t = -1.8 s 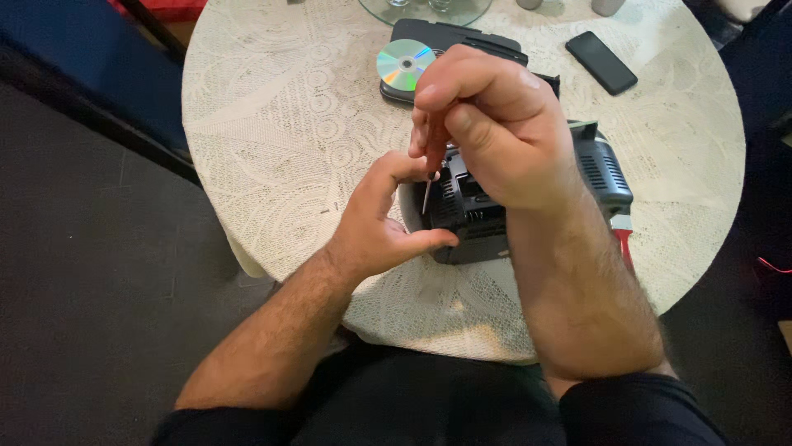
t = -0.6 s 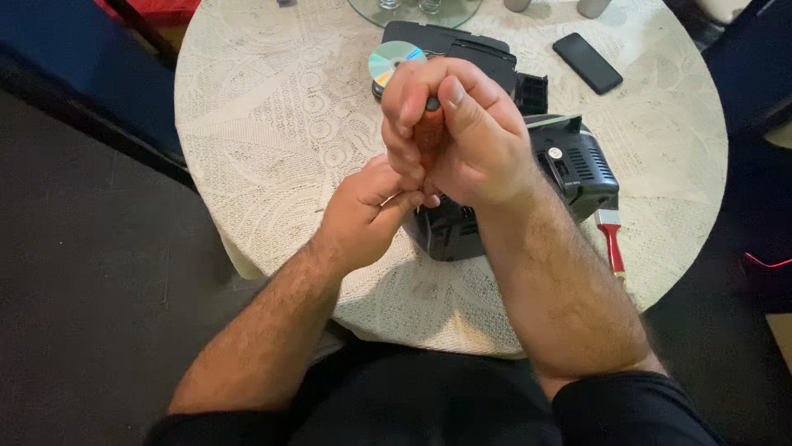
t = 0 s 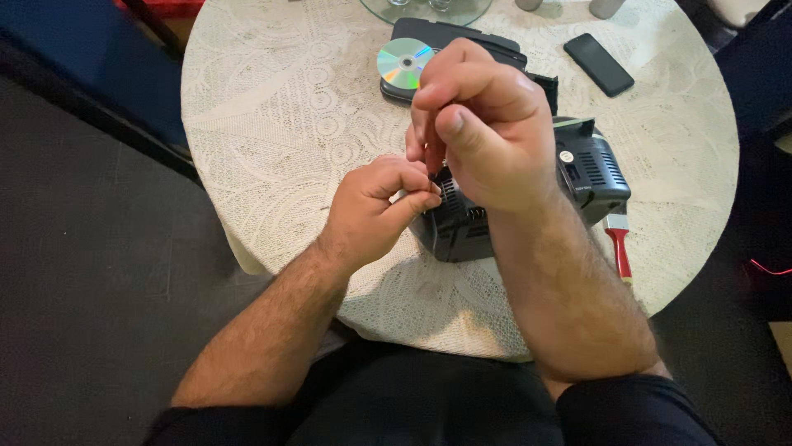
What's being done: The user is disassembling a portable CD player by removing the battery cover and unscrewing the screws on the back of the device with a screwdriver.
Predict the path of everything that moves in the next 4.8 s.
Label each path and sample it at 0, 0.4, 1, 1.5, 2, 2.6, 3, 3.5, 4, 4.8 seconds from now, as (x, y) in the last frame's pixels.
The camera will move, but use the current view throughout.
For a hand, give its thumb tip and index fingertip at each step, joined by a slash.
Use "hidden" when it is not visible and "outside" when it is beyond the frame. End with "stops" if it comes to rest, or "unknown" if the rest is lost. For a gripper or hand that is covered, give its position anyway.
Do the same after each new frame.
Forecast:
orange-handled screwdriver: (436, 151) (438, 153) (433, 152) (434, 150) (435, 141) (438, 141) (445, 125) (438, 135) (442, 124) (453, 116)
left hand: (434, 195)/(430, 200) (443, 200)/(418, 199) (432, 196)/(435, 195) (436, 198)/(432, 194) (446, 200)/(426, 196) (435, 188)/(439, 197) (445, 191)/(429, 191) (435, 186)/(438, 189) (450, 196)/(429, 192) (459, 196)/(427, 191)
right hand: (447, 110)/(427, 99) (471, 97)/(445, 106) (460, 96)/(437, 106) (465, 102)/(436, 97) (462, 113)/(436, 91) (461, 117)/(441, 82) (429, 136)/(442, 58) (464, 122)/(448, 74) (430, 142)/(441, 56) (438, 130)/(455, 45)

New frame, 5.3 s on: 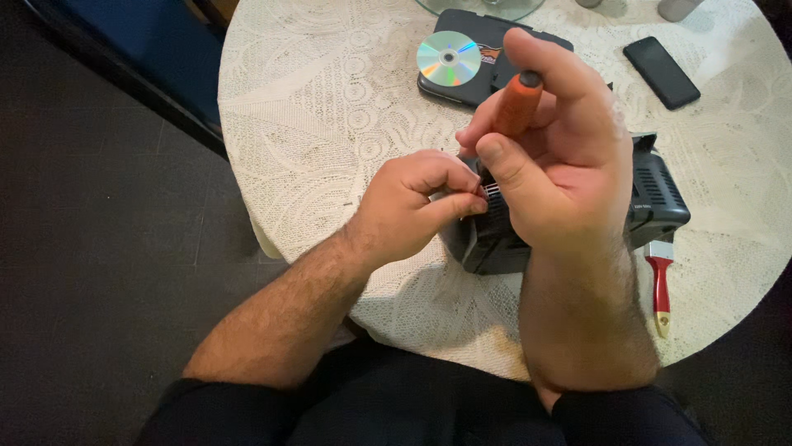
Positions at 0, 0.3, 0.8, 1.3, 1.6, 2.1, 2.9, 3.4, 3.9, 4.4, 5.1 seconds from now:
orange-handled screwdriver: (509, 124) (501, 125) (504, 122) (504, 127) (486, 127) (499, 130) (483, 139) (500, 126) (496, 133) (489, 134) (502, 126)
left hand: (482, 203)/(473, 199) (492, 209)/(469, 200) (494, 207)/(464, 200) (478, 198)/(479, 195) (491, 206)/(454, 202) (475, 194)/(487, 191) (472, 198)/(482, 198) (477, 200)/(470, 195) (475, 195)/(487, 201) (487, 208)/(462, 199) (479, 195)/(470, 195)
right hand: (483, 136)/(518, 41) (482, 134)/(512, 44) (483, 136)/(517, 44) (505, 135)/(524, 36) (488, 127)/(527, 48) (502, 138)/(524, 52) (498, 141)/(501, 66) (469, 145)/(516, 51) (515, 138)/(517, 56) (493, 142)/(503, 62) (470, 148)/(504, 78)

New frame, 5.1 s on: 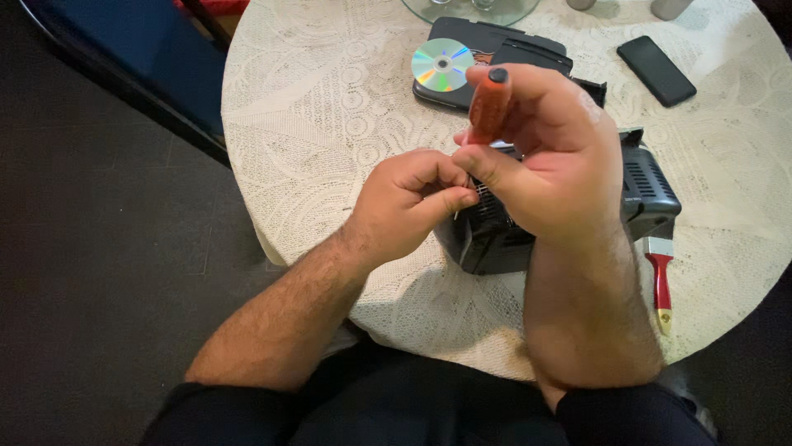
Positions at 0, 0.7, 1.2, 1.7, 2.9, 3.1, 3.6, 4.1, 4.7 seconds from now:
orange-handled screwdriver: (484, 126) (494, 125) (502, 124) (498, 122) (611, 112) (646, 109) (702, 100) (659, 101) (652, 121)
black portable CD player: (510, 230) (510, 230) (510, 230) (510, 230) (510, 230) (510, 230) (556, 200) (552, 195) (539, 195)
left hand: (470, 194)/(461, 195) (480, 197)/(463, 191) (471, 192)/(477, 202) (489, 203)/(471, 187) (442, 187)/(463, 183) (449, 198)/(463, 179) (486, 181)/(492, 138) (493, 180)/(504, 144) (480, 190)/(492, 149)
right hand: (454, 149)/(483, 81) (456, 149)/(480, 75) (471, 145)/(478, 63) (472, 141)/(484, 74) (587, 111)/(674, 18) (645, 94)/(746, 15) (760, 86)/(718, 84) (695, 70)/(687, 73) (707, 92)/(686, 123)

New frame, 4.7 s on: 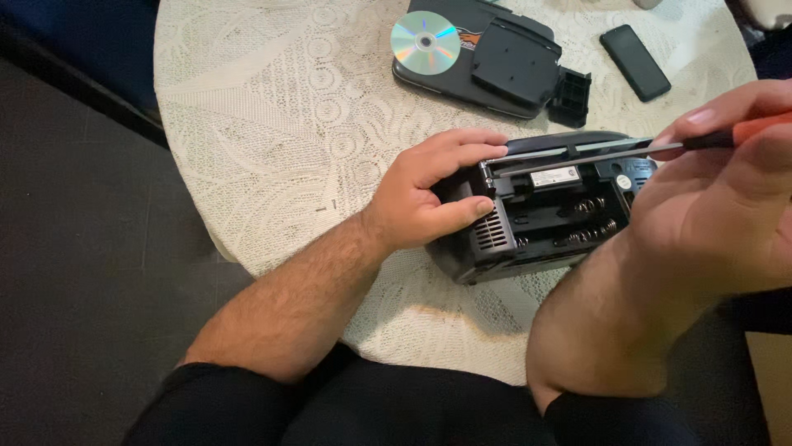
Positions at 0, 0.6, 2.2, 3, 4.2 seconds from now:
orange-handled screwdriver: (705, 141) (705, 143) (612, 56) outside (609, 5)
black portable CD player: (554, 208) (554, 208) (547, 216) (540, 219) (553, 231)
left hand: (489, 201)/(503, 154) (490, 201)/(504, 154) (492, 201)/(505, 155) (491, 198)/(501, 153) (524, 147)/(516, 142)
right hand: (791, 118)/(737, 144) outside/(734, 144) outside unknown

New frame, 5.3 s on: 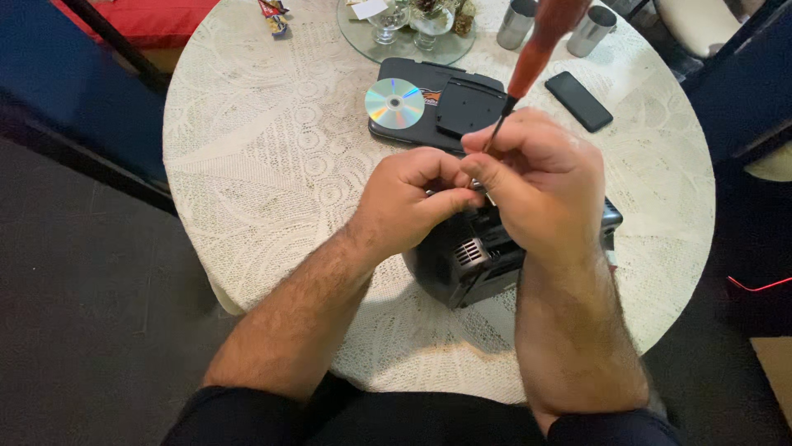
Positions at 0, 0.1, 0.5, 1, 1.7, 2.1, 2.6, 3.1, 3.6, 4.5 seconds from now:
orange-handled screwdriver: (516, 89) (511, 87) (511, 87) (504, 100) (508, 98) (500, 91) (510, 90) (539, 103) (553, 108) (638, 297)
left hand: (479, 198)/(461, 194) (482, 199)/(459, 194) (467, 193)/(472, 195) (477, 198)/(459, 194) (476, 198)/(461, 193) (466, 194)/(473, 198) (478, 201)/(461, 191) (471, 200)/(463, 194) (460, 211)/(469, 204) (427, 192)/(425, 194)
right hand: (464, 153)/(476, 149) (468, 148)/(483, 149) (475, 149)/(479, 124) (466, 156)/(482, 145) (467, 154)/(478, 132) (483, 145)/(479, 117) (475, 144)/(482, 143) (479, 146)/(481, 129) (487, 150)/(488, 134) (599, 326)/(587, 315)

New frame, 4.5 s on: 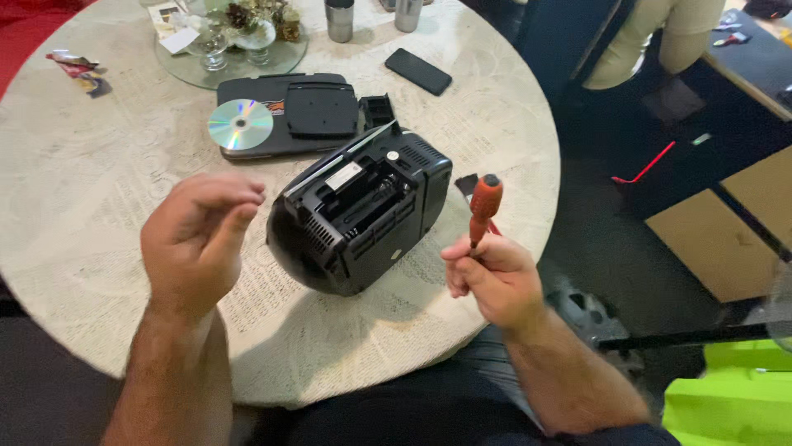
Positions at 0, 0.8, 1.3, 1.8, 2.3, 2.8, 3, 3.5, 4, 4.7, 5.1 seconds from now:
orange-handled screwdriver: (479, 225) (428, 283) (424, 296) (420, 299) (412, 301) (437, 257) (405, 228) (396, 216) (404, 208) (454, 207) (529, 176)
silver telescopic antenna: (340, 157) (340, 157) (340, 157) (340, 157) (362, 143) (356, 137) (357, 140) (303, 99) (203, 109) (153, 257) (174, 262)
black portable CD player: (361, 208) (361, 208) (361, 208) (361, 208) (373, 205) (374, 204) (371, 204) (380, 200) (375, 201) stops
left hand: (255, 201)/(253, 204) (198, 260)/(207, 256) (205, 220)/(211, 215) (280, 160)/(292, 157) (306, 173)/(311, 180) (320, 167)/(312, 179) (321, 165)/(316, 178) (302, 144)/(307, 155) (234, 164)/(249, 173) (145, 291)/(154, 304) (156, 286)/(156, 292)
right hand: (459, 262)/(446, 257) (449, 296)/(444, 293) (445, 304)/(440, 298) (442, 306)/(434, 298) (437, 306)/(432, 302) (448, 270)/(440, 277) (421, 240)/(433, 235) (413, 221)/(424, 221) (423, 212)/(425, 224) (454, 223)/(455, 228) (532, 200)/(525, 208)

